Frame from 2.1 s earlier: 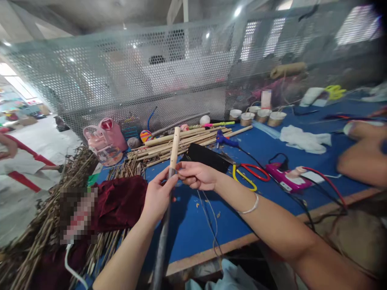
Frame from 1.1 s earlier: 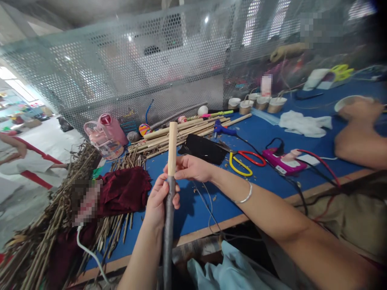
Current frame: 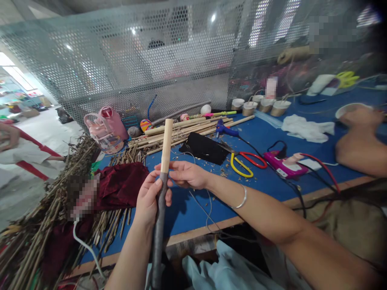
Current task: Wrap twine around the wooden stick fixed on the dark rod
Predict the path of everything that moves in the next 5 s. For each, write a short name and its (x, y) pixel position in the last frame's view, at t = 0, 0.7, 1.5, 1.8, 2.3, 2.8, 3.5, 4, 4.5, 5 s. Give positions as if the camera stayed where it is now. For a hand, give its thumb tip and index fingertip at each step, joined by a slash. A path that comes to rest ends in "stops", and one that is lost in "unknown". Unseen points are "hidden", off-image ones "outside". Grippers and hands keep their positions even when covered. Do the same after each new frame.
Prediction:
wooden stick with dark gray wrapped shaft: (161, 204) (163, 207) (161, 209) (162, 209) (160, 208) (166, 210) (160, 213) stops
gray twine: (201, 205) (203, 204) (196, 212) (197, 213) (205, 207) (205, 209) (201, 211) (201, 210) stops
left hand: (163, 178)/(163, 174) (169, 183)/(164, 175) (168, 184)/(161, 173) (168, 186)/(163, 173) (167, 186)/(159, 174) (169, 186)/(167, 182) (169, 191)/(157, 178) (167, 189)/(161, 183) (167, 192)/(167, 189) (164, 192)/(165, 191)
right hand: (168, 174)/(157, 168) (169, 174)/(162, 173) (178, 161)/(164, 159) (177, 195)/(165, 181) (167, 178)/(169, 181) (169, 183)/(165, 178) (165, 182)/(159, 178) (167, 185)/(159, 179) (167, 187)/(163, 184) (166, 189)/(161, 186)

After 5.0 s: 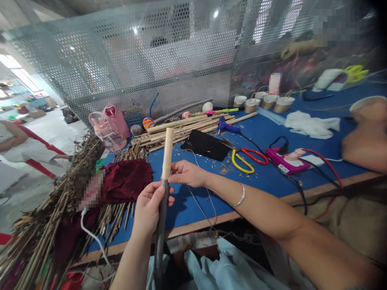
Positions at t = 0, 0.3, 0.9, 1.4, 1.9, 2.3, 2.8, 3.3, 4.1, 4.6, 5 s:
wooden stick with dark gray wrapped shaft: (163, 206) (160, 209) (161, 209) (160, 209) (162, 210) (159, 210) (156, 214) (157, 216) (184, 193) (181, 191) (181, 192)
gray twine: (199, 204) (199, 204) (198, 205) (198, 206) (200, 207) (202, 206) (203, 208) (201, 207) (215, 194) (213, 194) (214, 197)
left hand: (166, 186)/(166, 185) (169, 187)/(161, 182) (168, 189)/(165, 186) (168, 189)/(161, 181) (165, 190)/(162, 184) (167, 192)/(159, 182) (166, 189)/(159, 183) (167, 189)/(161, 184) (193, 195)/(198, 191) (183, 168)/(179, 171) (183, 173)/(186, 172)
right hand: (168, 182)/(163, 179) (166, 181)/(161, 177) (167, 185)/(162, 181) (166, 183)/(161, 178) (167, 186)/(161, 181) (162, 184)/(162, 182) (164, 183)/(166, 186) (165, 183)/(168, 185) (184, 154)/(181, 155) (181, 155)/(179, 157) (181, 160)/(176, 159)

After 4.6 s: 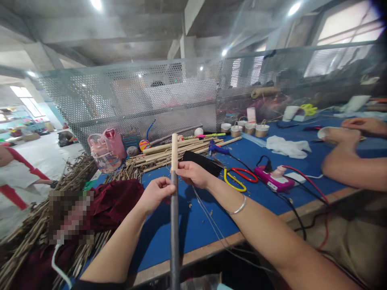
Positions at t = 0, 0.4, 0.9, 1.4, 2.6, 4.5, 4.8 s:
wooden stick with dark gray wrapped shaft: (174, 209) (174, 209) (169, 214) (170, 216) (166, 220) (164, 223) (164, 224)
left hand: (176, 184)/(172, 188) (176, 188)/(179, 188) (176, 191)/(174, 189) (177, 192)/(171, 192) (172, 197)/(172, 196) (174, 198)/(169, 197) (171, 193)/(173, 193)
right hand: (174, 171)/(173, 173) (173, 175)/(169, 175) (169, 178)/(169, 179) (169, 179)/(168, 180) (167, 185)/(166, 185) (169, 186)/(165, 187) (170, 183)/(161, 183)

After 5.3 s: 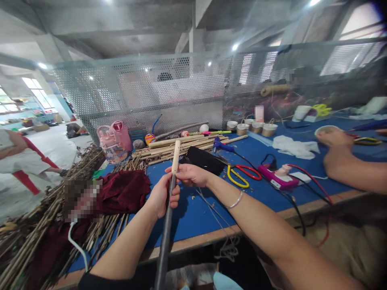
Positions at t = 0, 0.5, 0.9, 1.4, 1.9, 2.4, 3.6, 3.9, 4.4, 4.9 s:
wooden stick with dark gray wrapped shaft: (169, 212) (163, 212) (161, 212) (158, 214) (166, 213) (183, 206) (179, 207) (181, 207) (182, 210) (197, 163)
gray twine: (212, 209) (206, 212) (202, 213) (207, 212) (207, 212) (210, 205) (206, 208) (205, 208) (208, 212) (226, 211)
left hand: (174, 173)/(179, 182) (166, 171)/(172, 173) (165, 172)/(170, 175) (167, 173)/(171, 174) (167, 173)/(173, 179) (189, 177)/(185, 181) (182, 193)/(184, 191) (182, 196)/(181, 192) (182, 190)/(192, 198) (202, 202)/(198, 190)

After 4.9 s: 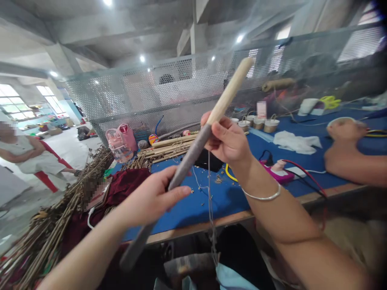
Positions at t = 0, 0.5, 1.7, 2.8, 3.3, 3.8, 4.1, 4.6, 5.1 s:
wooden stick with dark gray wrapped shaft: (189, 160) (169, 201) (172, 184) (165, 193) (164, 196) stops
gray twine: (210, 197) (209, 204) (202, 187) (196, 192) (191, 197) (194, 199) (193, 195) (191, 196) (189, 196)
left hand: (192, 191)/(192, 182) (183, 166)/(179, 176) (178, 171)/(169, 165) (171, 177)/(164, 173) (169, 178)/(162, 173) (169, 179)/(161, 173) (169, 179)/(162, 173) (165, 178)/(163, 174) (171, 182)/(163, 175)
right hand: (213, 124)/(204, 127) (172, 154)/(176, 157) (174, 162)/(171, 161) (172, 171)/(166, 169) (170, 168)/(167, 174) (169, 164)/(171, 172) (170, 169)/(172, 175) (168, 173)/(169, 171) (169, 174)/(164, 172)

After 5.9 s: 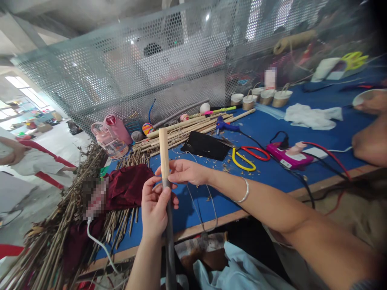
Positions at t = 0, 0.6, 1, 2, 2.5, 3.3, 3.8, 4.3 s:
left hand: (168, 187)/(161, 180) (168, 188)/(163, 182) (172, 191)/(162, 184) (174, 192)/(159, 182) (168, 188)/(164, 184) (169, 193)/(162, 188) (168, 190)/(166, 189) (167, 191)/(165, 191)
right hand: (169, 180)/(158, 176) (170, 184)/(163, 179) (168, 182)/(159, 179) (167, 185)/(163, 180) (167, 184)/(163, 181) (166, 188)/(162, 182) (164, 189)/(163, 184) (158, 188)/(163, 185)

